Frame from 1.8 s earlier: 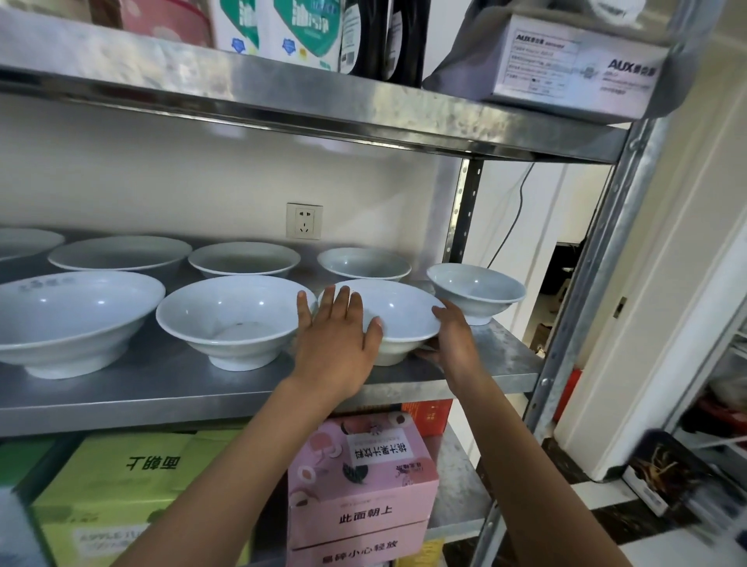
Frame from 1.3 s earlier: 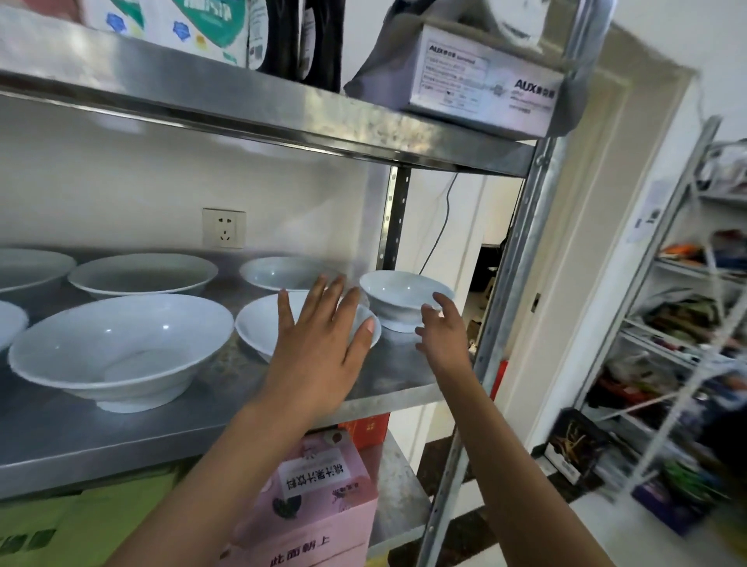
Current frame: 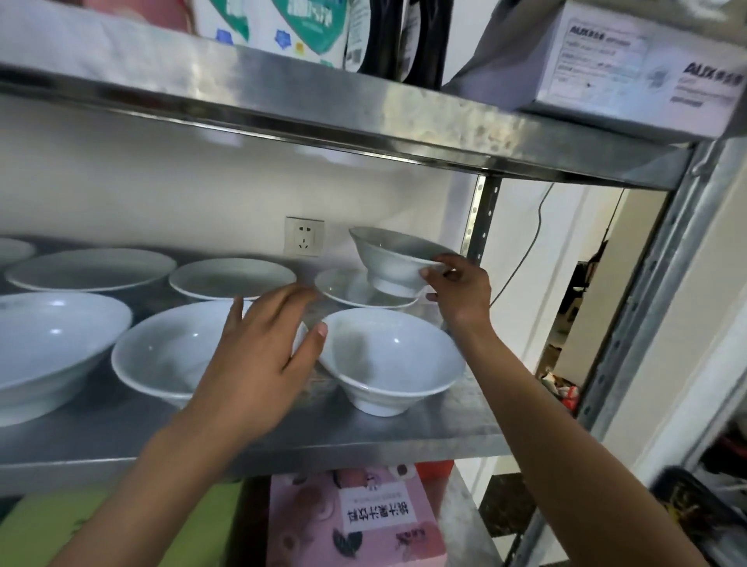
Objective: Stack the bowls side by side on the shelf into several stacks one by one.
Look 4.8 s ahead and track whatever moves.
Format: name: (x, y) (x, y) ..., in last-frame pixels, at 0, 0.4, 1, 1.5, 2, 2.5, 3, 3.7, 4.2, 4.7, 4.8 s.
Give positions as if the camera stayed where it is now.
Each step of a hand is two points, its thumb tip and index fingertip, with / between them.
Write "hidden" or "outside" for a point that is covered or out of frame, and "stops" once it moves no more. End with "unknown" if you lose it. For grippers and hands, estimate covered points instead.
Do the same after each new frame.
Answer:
white ceramic bowl: (400, 261) (376, 280) (367, 281) (378, 296) stops
white ceramic bowl: (391, 357) (391, 357) (391, 357) (391, 357) (376, 374) (381, 367) (379, 262) (366, 267) (375, 272) (384, 280) (384, 280)
white ceramic bowl: (181, 351) (181, 351) (181, 351) (181, 351) (181, 351) (202, 359) (217, 357) (225, 357) (251, 313) (345, 210) (354, 206)
left hand: (323, 324)/(323, 294) (302, 353)/(302, 325) (296, 394)/(294, 359) (292, 456)/(289, 383) (253, 428)/(251, 369) (243, 418)/(251, 387) (242, 417)/(238, 408) (251, 409)/(231, 404) (255, 372)/(234, 365) (342, 247)/(327, 243) (354, 239)/(338, 237)
right hand: (425, 271)/(431, 261) (396, 286)/(404, 280) (385, 309)/(392, 286) (381, 394)/(396, 355) (378, 403)/(398, 383) (377, 410)/(400, 396) (374, 296)/(392, 284) (360, 272)/(380, 266) (370, 277)/(375, 281) (401, 308)/(417, 306) (397, 307)/(412, 305)

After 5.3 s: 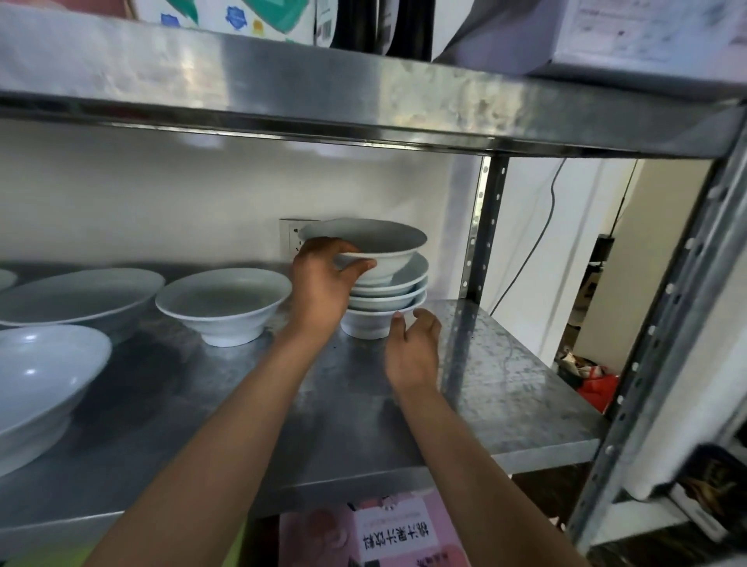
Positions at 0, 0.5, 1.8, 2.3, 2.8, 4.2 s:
white ceramic bowl: (368, 247) (377, 260) (347, 258) stops
white bowl with blue lettering: (41, 388) (41, 388) (41, 388) (17, 390) (28, 392) (228, 266)
left hand: (370, 259)/(355, 255) (369, 279)/(369, 274) outside outside outside outside
right hand: (402, 313)/(418, 308) (402, 318)/(412, 317) outside outside outside (134, 289)/(179, 286)

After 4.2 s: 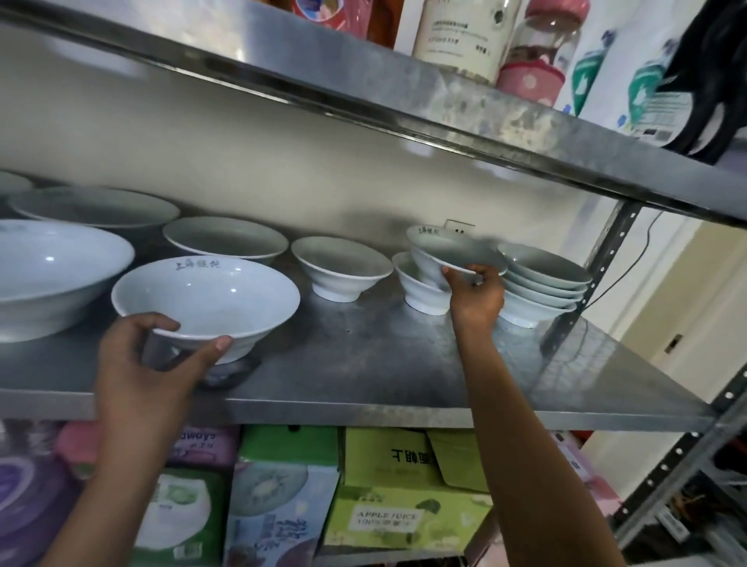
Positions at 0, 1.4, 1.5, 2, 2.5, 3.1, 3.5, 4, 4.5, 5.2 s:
white bowl with blue lettering: (455, 256) (443, 284) stops
white bowl with blue lettering: (207, 304) (455, 225) (455, 232) (444, 258) (440, 258) (445, 268) stops
white ceramic bowl: (341, 265) (341, 265) (341, 265) (341, 265) (341, 265) (341, 264) (339, 267) (362, 200) (439, 217) (446, 250)
left hand: (229, 336)/(180, 324) (461, 236)/(434, 223) (465, 242)/(437, 228) (460, 267)/(432, 257) (430, 267)/(417, 257) (337, 287)/(328, 280) (350, 283)/(336, 282) (372, 219)/(353, 216) (444, 238)/(427, 231) (440, 261)/(432, 261)
right hand: (445, 266)/(466, 269) (442, 310)/(481, 291) (443, 309)/(481, 288) (451, 308)/(490, 289) (451, 304)/(485, 286) (444, 313)/(437, 305) stops

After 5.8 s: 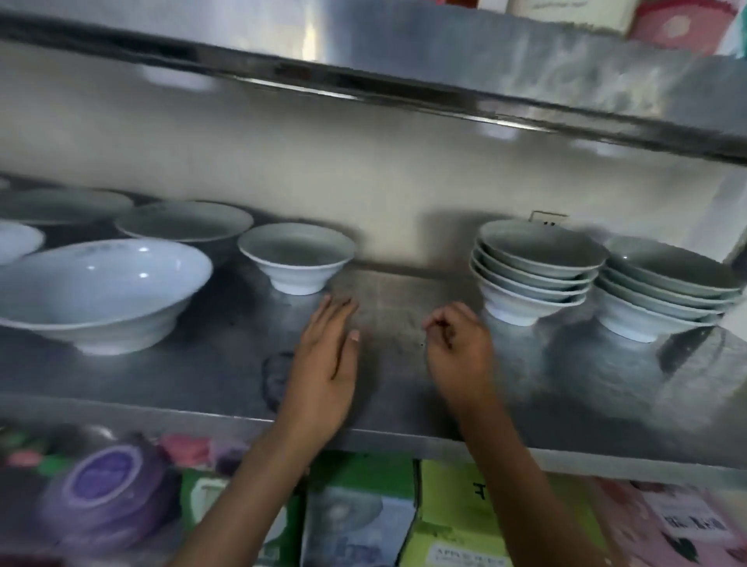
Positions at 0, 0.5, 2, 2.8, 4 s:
white bowl with blue lettering: (99, 292) (99, 292) (106, 295) (256, 216) (293, 241)
white bowl with blue lettering: (15, 242) (15, 242) (15, 242) outside (20, 241)
left hand: (355, 332)/(358, 302) (113, 372)/(128, 334) outside outside outside
right hand: (442, 329)/(431, 332) (216, 358)/(193, 351) (32, 343)/(80, 322) (203, 228)/(235, 227) (234, 256)/(271, 257)

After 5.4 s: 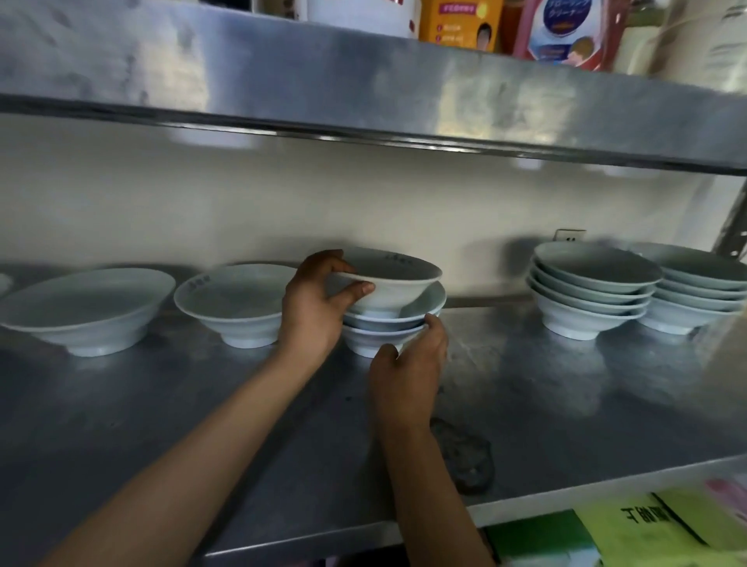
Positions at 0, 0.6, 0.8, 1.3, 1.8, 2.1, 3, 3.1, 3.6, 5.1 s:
white bowl with blue lettering: (379, 278) (381, 285) (365, 290) stops
white bowl with blue lettering: (239, 303) (239, 303) (239, 303) (239, 303) (236, 303) (232, 307) (258, 222) (294, 226) (383, 257) (366, 263)
left hand: (366, 284)/(352, 276) (356, 310)/(356, 299) (343, 317)/(343, 287) (221, 344)/(218, 306) (132, 381)/(124, 332) (130, 375)/(120, 327) (128, 391)/(130, 333) (143, 394)/(147, 336) (150, 401)/(164, 340) outside
right hand: (391, 356)/(424, 312) (397, 354)/(428, 309) (394, 355)/(423, 311) (290, 355)/(297, 306) (216, 346)/(250, 315) (218, 341)/(245, 330) (253, 257)/(279, 242) (286, 257)/(317, 244) (376, 269)/(399, 266) outside

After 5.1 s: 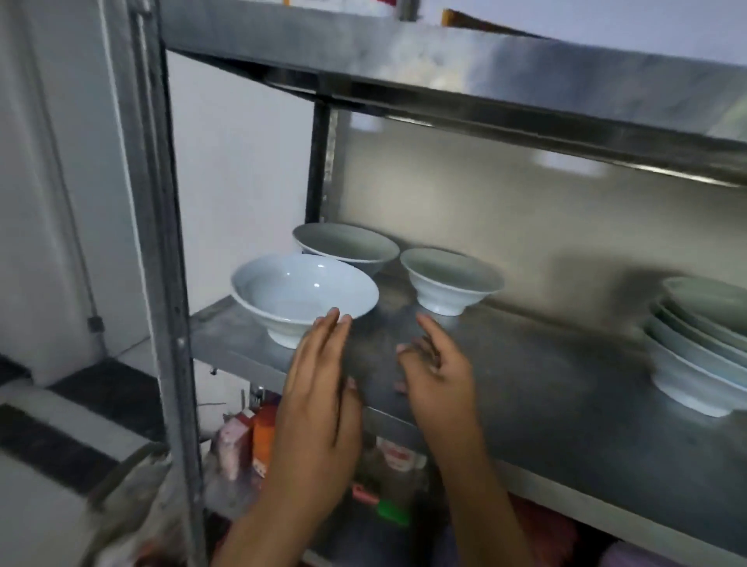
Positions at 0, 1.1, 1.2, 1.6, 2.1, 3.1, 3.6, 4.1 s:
white ceramic bowl: (303, 295) (389, 256) (418, 237) (464, 236) (449, 262) stops
white ceramic bowl: (347, 246) (347, 246) (347, 246) (347, 246) (347, 246) (334, 252) (344, 216) (407, 197)
left hand: (354, 376)/(351, 313) (314, 347)/(282, 285) (329, 341)/(306, 281) (340, 272)/(317, 249) (352, 260)/(318, 240) (339, 258)/(319, 251) (351, 248)/(330, 236) (414, 223)/(390, 211)
right hand: (402, 346)/(418, 309) (410, 293)/(422, 280) (441, 273)/(454, 263) (472, 247)/(483, 243) (460, 268)/(472, 258) (453, 271)/(474, 263) (451, 273)/(491, 268) (487, 271)/(500, 279)

